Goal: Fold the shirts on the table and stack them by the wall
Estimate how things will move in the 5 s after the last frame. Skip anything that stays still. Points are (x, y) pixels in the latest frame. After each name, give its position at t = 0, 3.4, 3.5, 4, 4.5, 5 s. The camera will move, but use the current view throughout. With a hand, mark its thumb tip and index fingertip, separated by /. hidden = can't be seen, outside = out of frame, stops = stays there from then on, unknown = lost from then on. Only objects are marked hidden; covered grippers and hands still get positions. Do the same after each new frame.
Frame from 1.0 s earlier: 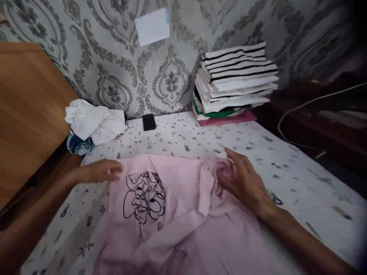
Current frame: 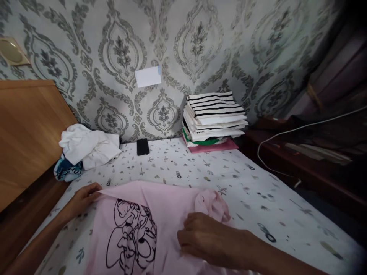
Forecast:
pink cartoon-print T-shirt: (161, 238) (178, 259) (179, 253) (177, 245) (180, 236) (170, 231)
left hand: (105, 191)/(100, 196) (214, 174)/(216, 178) (209, 175)/(211, 178) (196, 173)/(197, 172) (208, 176)/(208, 176) (196, 165)/(199, 164)
right hand: (181, 253)/(187, 253) outside outside (240, 242)/(249, 244) (251, 230)/(245, 214) (252, 230)/(243, 212)

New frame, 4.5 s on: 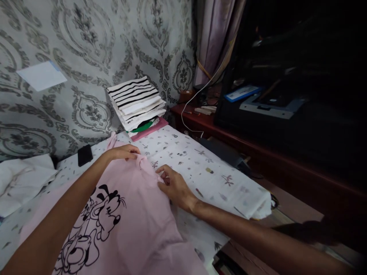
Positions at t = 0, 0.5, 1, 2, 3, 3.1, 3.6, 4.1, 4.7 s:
pink cartoon-print T-shirt: (108, 222) (105, 222) (106, 222) (101, 242) (97, 235) (89, 243) (101, 228) (112, 219) (105, 220)
left hand: (136, 158)/(138, 158) (130, 153)/(134, 151) (135, 158)/(138, 154) (170, 218)/(171, 195) (170, 239)/(169, 210) outside/(174, 240) (48, 231)/(51, 217) (41, 201)/(42, 201) (75, 198)/(82, 187)
right hand: (160, 185)/(156, 175) (165, 183)/(160, 174) (164, 188)/(163, 181) outside outside outside (109, 227)/(106, 211) (108, 158)/(107, 157) (104, 157)/(103, 156)

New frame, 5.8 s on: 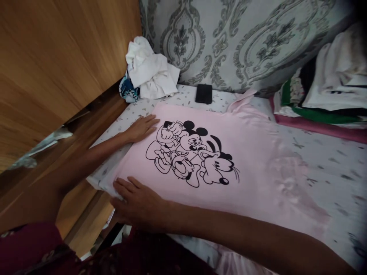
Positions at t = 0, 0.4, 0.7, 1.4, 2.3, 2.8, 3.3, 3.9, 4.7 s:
pink cartoon-print T-shirt: (206, 167) (204, 168) (202, 168) (204, 168) (202, 166) (206, 167) (202, 165) (211, 162) (198, 170)
left hand: (156, 127)/(159, 120) (151, 129)/(155, 122) (150, 129)/(154, 122) (149, 129)/(155, 123) (149, 128)/(154, 122) (167, 137)/(171, 124) (209, 104)/(208, 105) (303, 75)/(288, 74) (168, 101)/(169, 99)
right hand: (115, 218)/(113, 200) (129, 188)/(126, 191) (136, 170)/(140, 171) (119, 188)/(114, 185) (105, 205)/(107, 185) (164, 186)/(161, 164) (269, 142)/(264, 140) (272, 142)/(266, 138) (259, 161)/(257, 150)

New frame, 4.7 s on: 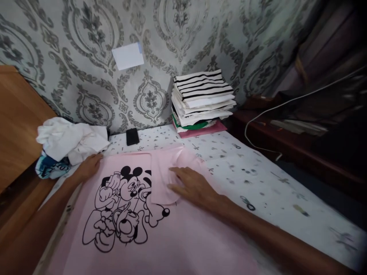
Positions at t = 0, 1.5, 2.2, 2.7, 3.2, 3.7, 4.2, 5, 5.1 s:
pink cartoon-print T-shirt: (146, 214) (147, 218) (147, 223) (145, 228) (148, 222) (147, 225) (147, 226) (144, 225) (146, 224)
right hand: (172, 182)/(171, 172) (191, 157)/(193, 161) (208, 262)/(197, 248) (222, 255)/(214, 260) (194, 156)/(195, 159) (166, 204)/(168, 192) (179, 205)/(177, 215) (180, 235)/(190, 252) (180, 235)/(189, 253)

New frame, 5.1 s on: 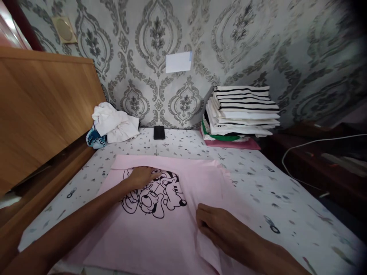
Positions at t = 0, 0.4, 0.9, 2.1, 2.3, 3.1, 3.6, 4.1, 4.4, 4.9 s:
pink cartoon-print T-shirt: (166, 203) (165, 205) (164, 204) (162, 205) (163, 205) (172, 211) (171, 215) (172, 218) (173, 219) (173, 223)
left hand: (161, 172)/(154, 173) (126, 169)/(121, 164) unknown
right hand: (200, 220)/(207, 235) (199, 221)/(204, 232) (185, 164)/(189, 156) (220, 164)/(218, 164) (210, 164)/(206, 157) (212, 197)/(206, 195) (211, 202)/(205, 185) (210, 191)/(209, 193) (214, 197)/(213, 197) (187, 210)/(181, 200)

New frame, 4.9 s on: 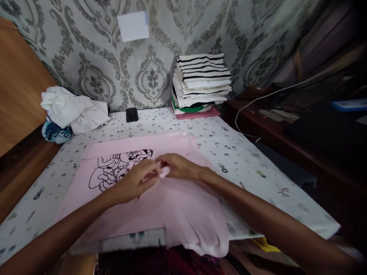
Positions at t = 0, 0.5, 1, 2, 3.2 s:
pink cartoon-print T-shirt: (147, 186) (145, 183) (142, 181) (145, 177) (145, 178)
left hand: (158, 174)/(158, 176) (155, 160)/(149, 162) (170, 176)/(170, 170) (141, 139)/(136, 143) (150, 154)/(147, 141)
right hand: (160, 174)/(154, 168) (182, 194)/(179, 199) (182, 190)/(180, 195) (182, 141)/(176, 142) (171, 159)/(164, 146)

